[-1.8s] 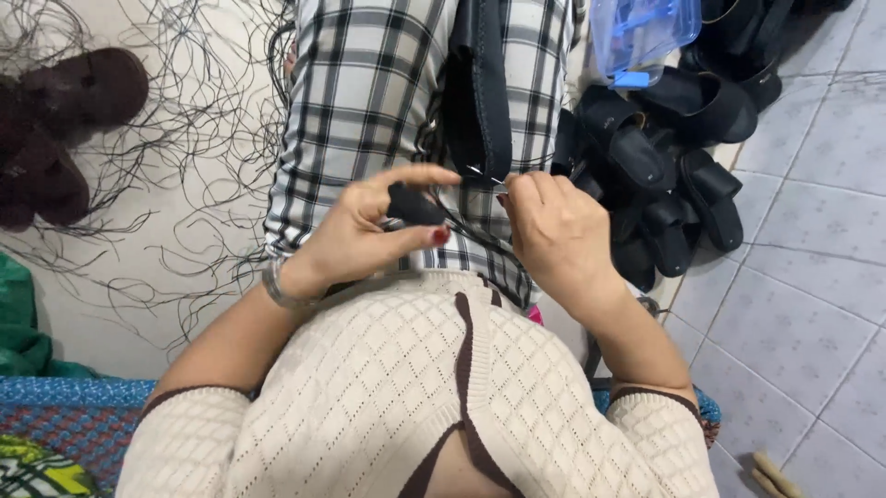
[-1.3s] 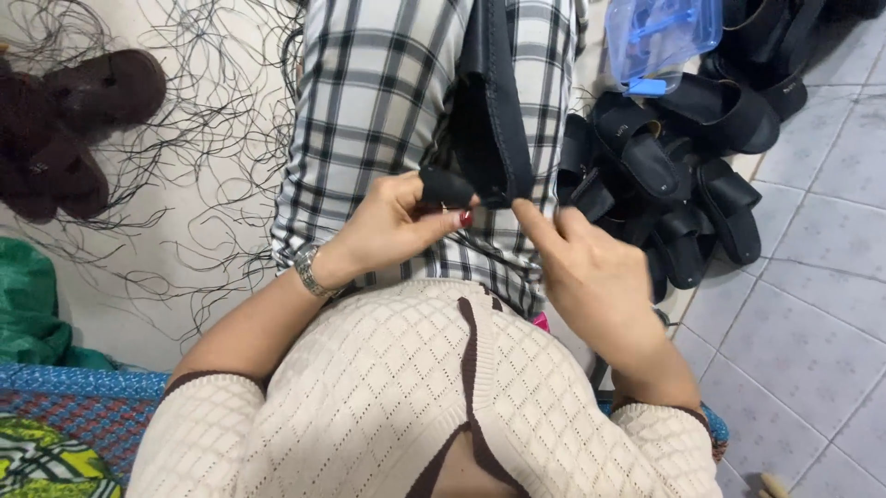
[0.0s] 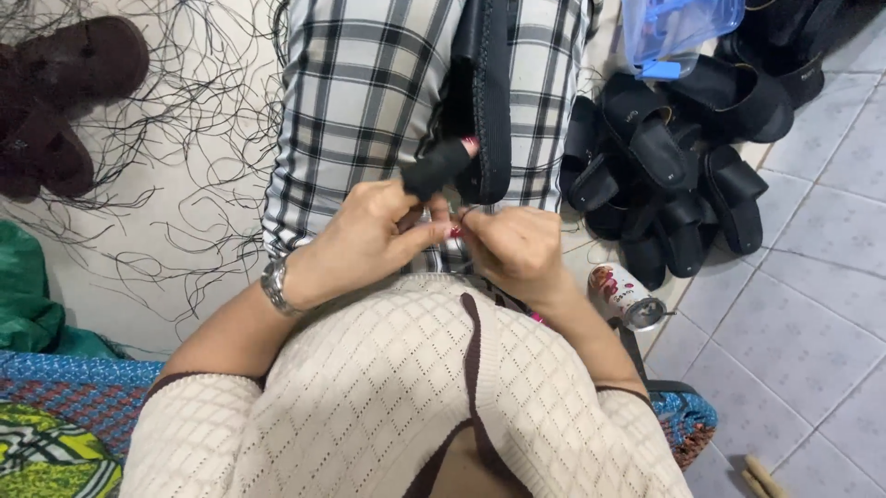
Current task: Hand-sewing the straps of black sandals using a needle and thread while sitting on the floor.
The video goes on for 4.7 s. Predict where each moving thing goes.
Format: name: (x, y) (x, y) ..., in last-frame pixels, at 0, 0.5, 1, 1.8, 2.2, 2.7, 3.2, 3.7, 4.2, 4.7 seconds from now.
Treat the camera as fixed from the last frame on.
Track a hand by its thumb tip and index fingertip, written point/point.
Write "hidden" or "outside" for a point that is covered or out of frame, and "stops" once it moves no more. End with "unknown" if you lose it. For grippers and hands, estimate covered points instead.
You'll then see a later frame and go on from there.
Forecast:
wooden-handled sewing awl: (473, 214) (664, 219) (531, 225) (545, 220) (534, 199) (527, 198) (503, 188) (506, 227) (502, 220) (587, 260)
black sewing thread: (455, 216) (509, 204) (474, 206) (334, 130) hidden hidden hidden hidden hidden (505, 228)
left hand: (446, 230)/(445, 218) (415, 179)/(402, 168) (456, 180)/(416, 191) (192, 77)/(187, 84) (462, 217)/(422, 177) (476, 182)/(464, 148) (475, 174)/(448, 162) (482, 227)/(449, 180) (457, 251)/(465, 240) (445, 232)/(459, 211)
right hand: (465, 215)/(461, 214) (646, 204)/(645, 148) (485, 208)/(488, 218) (535, 243)/(503, 206) (536, 213)/(488, 183) (533, 215)/(494, 183) (499, 200)/(485, 183) (509, 239)/(497, 212) (510, 230)/(509, 223) (604, 295)/(558, 238)

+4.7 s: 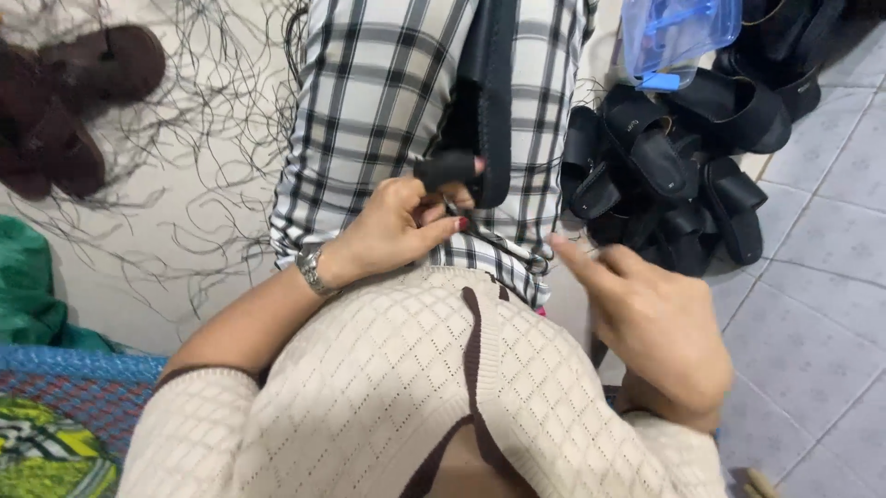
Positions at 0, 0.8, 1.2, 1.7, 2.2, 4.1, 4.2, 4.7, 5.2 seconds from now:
wooden-handled sewing awl: (587, 253) (524, 233) (530, 237) (556, 231) (729, 186) (551, 205) (543, 201) (529, 207) (498, 187)
black sewing thread: (509, 221) (489, 221) (489, 218) (489, 221) (574, 186) hidden hidden hidden hidden
left hand: (450, 225)/(465, 205) (472, 203)/(467, 172) (472, 202)/(469, 174) (452, 213)/(447, 201) (146, 100)/(128, 88) (132, 92)/(112, 120) (215, 80)/(175, 108) (488, 181)/(443, 178) (484, 181)/(445, 181)
right hand: (603, 287)/(560, 231) (505, 234)/(510, 215) (499, 235)/(498, 238) (535, 233)/(526, 232) (697, 183)/(765, 145) (532, 225)/(512, 184) (535, 219)/(505, 182) (532, 227)/(499, 178) (503, 203)/(489, 185)

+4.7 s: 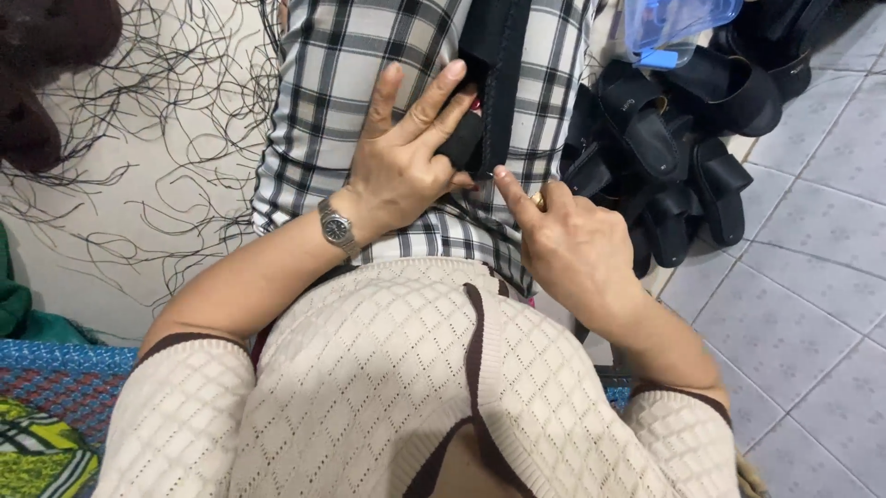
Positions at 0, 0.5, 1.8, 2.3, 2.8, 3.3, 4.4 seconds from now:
wooden-handled sewing awl: (536, 199) (506, 176) (555, 231) (581, 225) (510, 237) (831, 258) (550, 249)
black sewing thread: hidden hidden (494, 208) (515, 207) (455, 206) (622, 207) (381, 137)
left hand: (494, 169)/(445, 162) (489, 168)/(447, 166) (466, 195)/(471, 169) (476, 192)/(475, 171) (458, 226)/(473, 168) (142, 29)/(95, 33) (262, 76)/(245, 107)
right hand: (538, 220)/(506, 166) (510, 193)/(497, 174) (515, 231)/(518, 225) (532, 223)/(548, 239) (481, 231)/(472, 214) (869, 217)/(859, 227) (526, 256)/(497, 234)

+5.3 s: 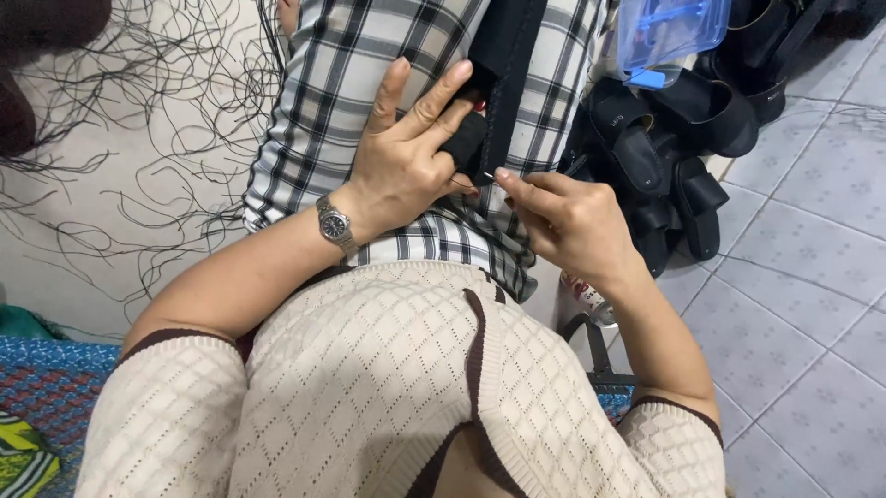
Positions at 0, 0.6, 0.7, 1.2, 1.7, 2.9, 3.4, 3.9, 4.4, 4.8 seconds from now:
black sandal with yellow sole label: (504, 80) (505, 81) (500, 85) (503, 83) (501, 85) (487, 74) (467, 110) (461, 104) stops
wooden-handled sewing awl: (515, 184) (509, 193) (504, 190) (507, 190) (544, 219) (528, 212) (460, 222) (448, 216) (447, 210) (442, 208)
black sewing thread: hidden hidden hidden (464, 186) (496, 209) hidden hidden hidden hidden hidden
left hand: (488, 162)/(450, 160) (467, 188)/(429, 189) (462, 191)/(424, 198) (449, 194)/(450, 183) (458, 198)/(471, 167) (490, 196)/(443, 172) (429, 225)/(420, 216) (431, 214)/(417, 206) (430, 214)/(405, 208) (431, 205)/(407, 201)
right hand: (521, 202)/(498, 174) (513, 199)/(509, 184) (512, 197)/(508, 182) (507, 195)/(505, 184) (520, 236)/(523, 204) (498, 194)/(496, 200) (468, 233)/(446, 197) (458, 223)/(429, 192) stops

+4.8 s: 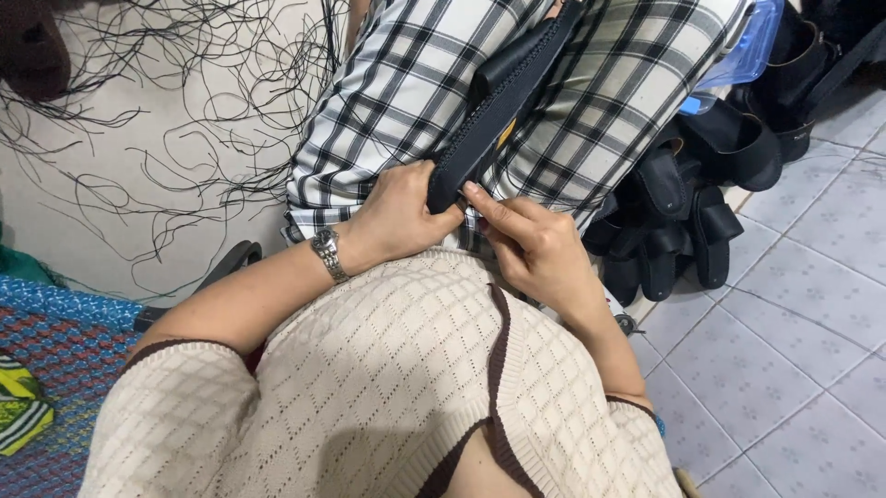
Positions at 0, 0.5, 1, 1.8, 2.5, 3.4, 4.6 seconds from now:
wooden-handled sewing awl: (478, 210) (470, 211) (485, 222) (459, 204) (495, 214) (475, 214) (517, 228)
black sewing thread: hidden hidden hidden hidden (422, 195) (447, 208) (474, 213)
left hand: (464, 207)/(439, 200) (465, 204)/(440, 182) (463, 216)/(444, 195) (453, 204)/(441, 188) (397, 204)/(381, 191) (452, 219)/(421, 194) (440, 199)/(427, 143)
right hand: (490, 225)/(467, 190) (474, 219)/(455, 189) (493, 235)/(479, 206) (462, 204)/(451, 186) (480, 216)/(476, 199) (467, 222)/(471, 195) (495, 221)/(492, 217)

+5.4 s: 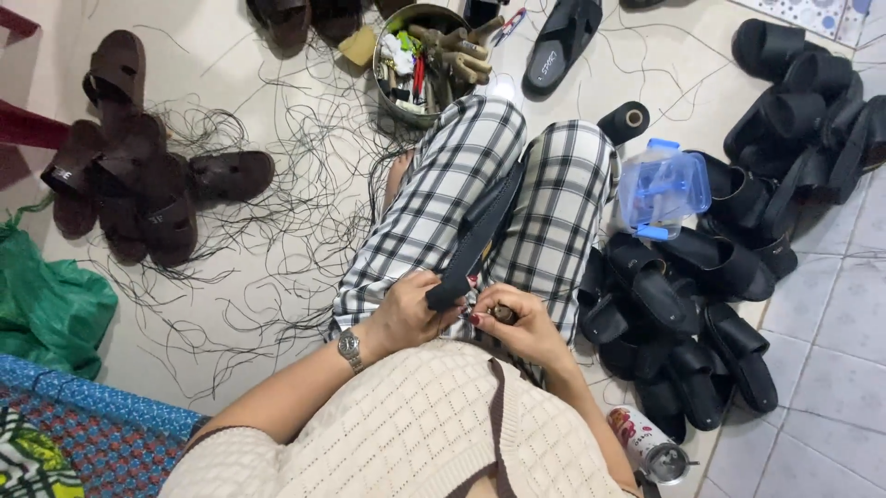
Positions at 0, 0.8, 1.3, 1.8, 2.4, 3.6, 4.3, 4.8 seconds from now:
black sandal with yellow sole label: (478, 238) (475, 236) (480, 193) (479, 168) (476, 160) (441, 191) (463, 185) (471, 179)
wooden-handled sewing awl: (498, 313) (498, 303) (490, 278) (481, 253) (492, 246) (448, 225) (461, 229) (448, 222)
left hand: (463, 307)/(452, 302) (451, 290)/(432, 287) (446, 252)/(428, 256) (443, 232)/(420, 241) (440, 228)/(416, 235) (433, 221)/(416, 214) (443, 219)/(427, 209) (442, 222)/(434, 210)
right hand: (472, 323)/(474, 315) (471, 313)/(468, 309) (470, 285)/(464, 273) (463, 258)/(461, 254) (460, 261)/(461, 261) (448, 234)/(452, 234) (454, 235)/(453, 232) (448, 238)/(458, 238)

